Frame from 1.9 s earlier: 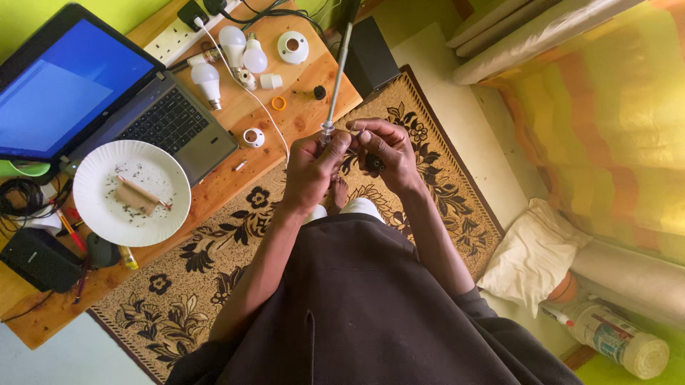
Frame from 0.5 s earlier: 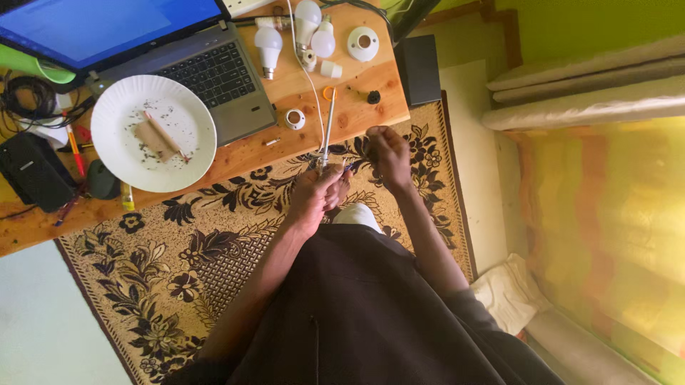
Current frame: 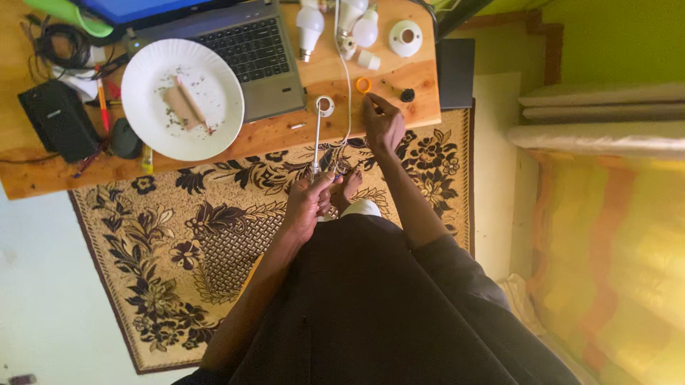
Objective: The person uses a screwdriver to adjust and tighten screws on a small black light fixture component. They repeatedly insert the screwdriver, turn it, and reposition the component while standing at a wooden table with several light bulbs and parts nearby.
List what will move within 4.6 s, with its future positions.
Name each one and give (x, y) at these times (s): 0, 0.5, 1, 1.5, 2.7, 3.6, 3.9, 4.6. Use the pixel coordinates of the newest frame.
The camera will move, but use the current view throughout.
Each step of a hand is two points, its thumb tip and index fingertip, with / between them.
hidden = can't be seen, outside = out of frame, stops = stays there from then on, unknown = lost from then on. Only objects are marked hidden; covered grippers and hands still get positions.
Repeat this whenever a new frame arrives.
clear-handled tester screwdriver: (317, 153) (323, 158) (338, 147) (340, 144) (358, 191) (379, 219) (367, 190) (370, 201)
small black bulb socket insert: (391, 149) (384, 145) (397, 168) (390, 174) (376, 205) (365, 215) (366, 219) (372, 224)
black cable with blue wire ends: (370, 169) (363, 170) (357, 171) hidden hidden hidden hidden (367, 221)
left hand: (330, 175)/(337, 182) (337, 179)/(343, 185) (352, 170)/(355, 177) (354, 166)/(358, 167) (359, 216)/(355, 221) (372, 239)/(364, 241) (366, 216)/(361, 220) (372, 227)/(369, 227)
right hand: (367, 98)/(372, 93) (392, 122)/(385, 127) (410, 164)/(390, 155) (402, 174)/(389, 164) (387, 207)/(379, 199) (374, 221)/(371, 210) (371, 226)/(372, 214) (382, 228)/(375, 216)

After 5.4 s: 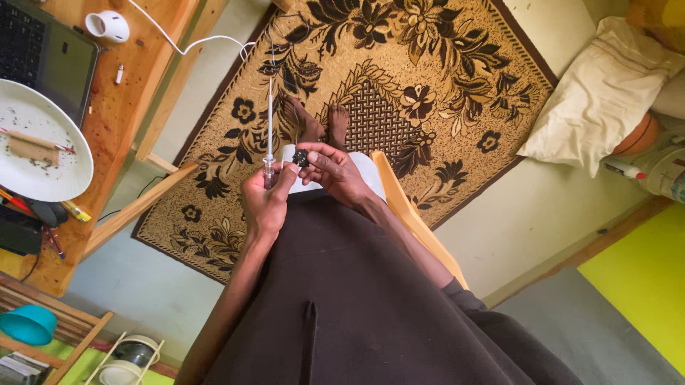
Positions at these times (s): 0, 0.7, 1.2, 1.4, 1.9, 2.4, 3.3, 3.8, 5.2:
clear-handled tester screwdriver: (270, 143) (255, 149) (256, 150) (256, 150) (272, 149) (277, 157) (267, 156) (255, 154) (270, 120)
small black bulb socket insert: (301, 158) (295, 162) (293, 162) (299, 156) (300, 150) (295, 153) (297, 155) (295, 157) (307, 106)
black cable with blue wire ends: hidden hidden (286, 181) (286, 177) (285, 164) (289, 176) (289, 171) hidden (289, 159)
left hand: (292, 167)/(295, 168) (279, 171)/(283, 177) (284, 178)/(287, 182) (282, 173)/(286, 172) (290, 175)/(287, 158) (295, 180)/(292, 171) (285, 179)/(288, 178) (289, 176)/(291, 175) (301, 147)/(295, 141)
right hand: (313, 156)/(299, 149) (308, 157)/(293, 153) (308, 157)/(293, 153) (313, 152)/(297, 146) (316, 151)/(299, 138) (310, 154)/(295, 141) (312, 157)/(299, 144) (311, 159)/(299, 145) (329, 108)/(303, 91)

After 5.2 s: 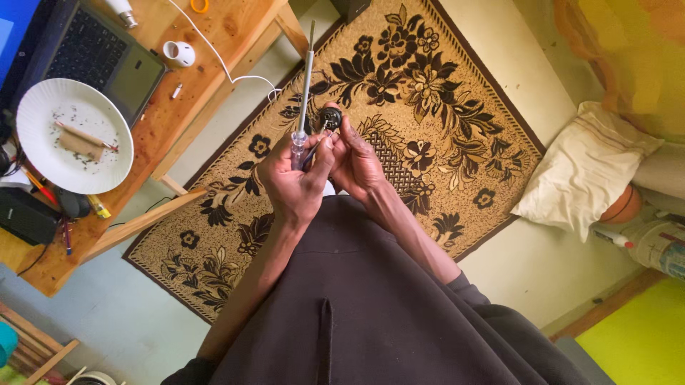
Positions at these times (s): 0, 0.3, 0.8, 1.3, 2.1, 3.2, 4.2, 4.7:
clear-handled tester screwdriver: (303, 115) (299, 112) (303, 110) (310, 116) (320, 120) (320, 123) (313, 120) (309, 121)
right hand: (349, 120)/(328, 106) (352, 120)/(331, 104) (350, 122)/(330, 106) (345, 129)/(332, 110) (349, 126)/(339, 111) (351, 127)/(341, 116) (345, 135)/(340, 120) (345, 137)/(346, 117)

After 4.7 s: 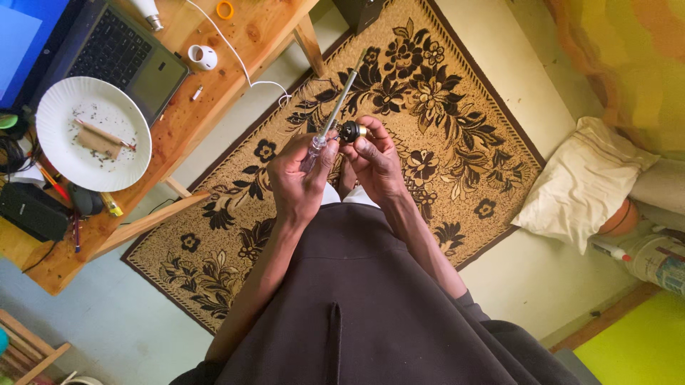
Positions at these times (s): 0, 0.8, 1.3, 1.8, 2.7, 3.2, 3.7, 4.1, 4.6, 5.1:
clear-handled tester screwdriver: (329, 124) (337, 120) (333, 120) (334, 106) (302, 150) (301, 113) (323, 56) (330, 58) (324, 80) (326, 96)
small black bulb socket insert: (350, 132) (352, 138) (350, 141) (351, 135) (319, 170) (317, 137) (335, 91) (342, 71) (331, 91) (335, 106)
black cable with blue wire ends: hidden hidden hidden hidden hidden hidden (320, 85) (319, 97) (318, 106) (324, 121)
left hand: (332, 145)/(331, 136) (337, 141)/(332, 146) (337, 141)/(333, 144) (335, 133)/(331, 135) (310, 174)/(309, 175) (309, 131)/(311, 123) (331, 94)/(323, 84) (335, 76)/(330, 69) (328, 96)/(325, 88) (331, 109)/(326, 102)
right hand: (360, 141)/(361, 122) (363, 145)/(361, 127) (360, 146)/(359, 130) (360, 145)/(361, 130) (329, 177)/(327, 164) (329, 140)/(324, 132) (346, 106)/(343, 100) (364, 102)/(361, 92) (416, 95)/(415, 98) (416, 98)/(416, 102)

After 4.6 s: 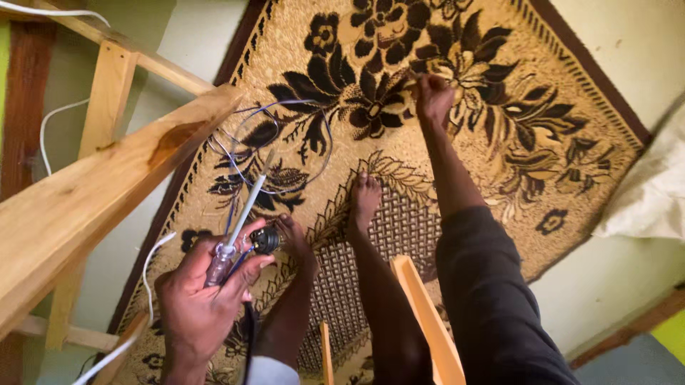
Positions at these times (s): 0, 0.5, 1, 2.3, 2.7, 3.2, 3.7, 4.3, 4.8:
clear-handled tester screwdriver: (240, 222) (259, 240) outside hidden hidden hidden hidden hidden hidden
small black bulb socket insert: (264, 240) (284, 255) outside hidden hidden hidden hidden hidden hidden
black cable with blue wire ends: (248, 310) (273, 322) outside hidden hidden hidden hidden hidden hidden
left hand: (263, 258)/(249, 241) (279, 272)/(264, 254) outside unknown
right hand: (420, 71)/(418, 74) (419, 74)/(421, 80) (351, 217)/(343, 214) unknown

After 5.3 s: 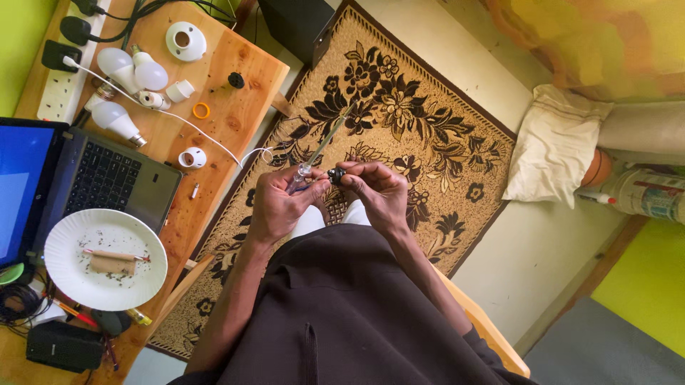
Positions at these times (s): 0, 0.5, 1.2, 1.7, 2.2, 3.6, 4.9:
clear-handled tester screwdriver: (316, 155) (310, 152) (305, 149) (314, 154) (318, 160) (303, 150) (291, 122)
small black bulb socket insert: (336, 174) (338, 176) (339, 177) (337, 180) (333, 181) (318, 196) (304, 168)
left hand: (324, 184)/(327, 177) (324, 184)/(329, 180) (327, 181)/(332, 183) (328, 184)/(327, 178) (324, 190)/(326, 169) (307, 196)/(317, 185) (299, 169)/(307, 155)
right hand: (348, 178)/(349, 172) (352, 177)/(352, 173) (353, 177)/(352, 172) (351, 181)/(351, 176) (347, 187)/(346, 178) (333, 210)/(329, 200) (318, 183)/(313, 171)

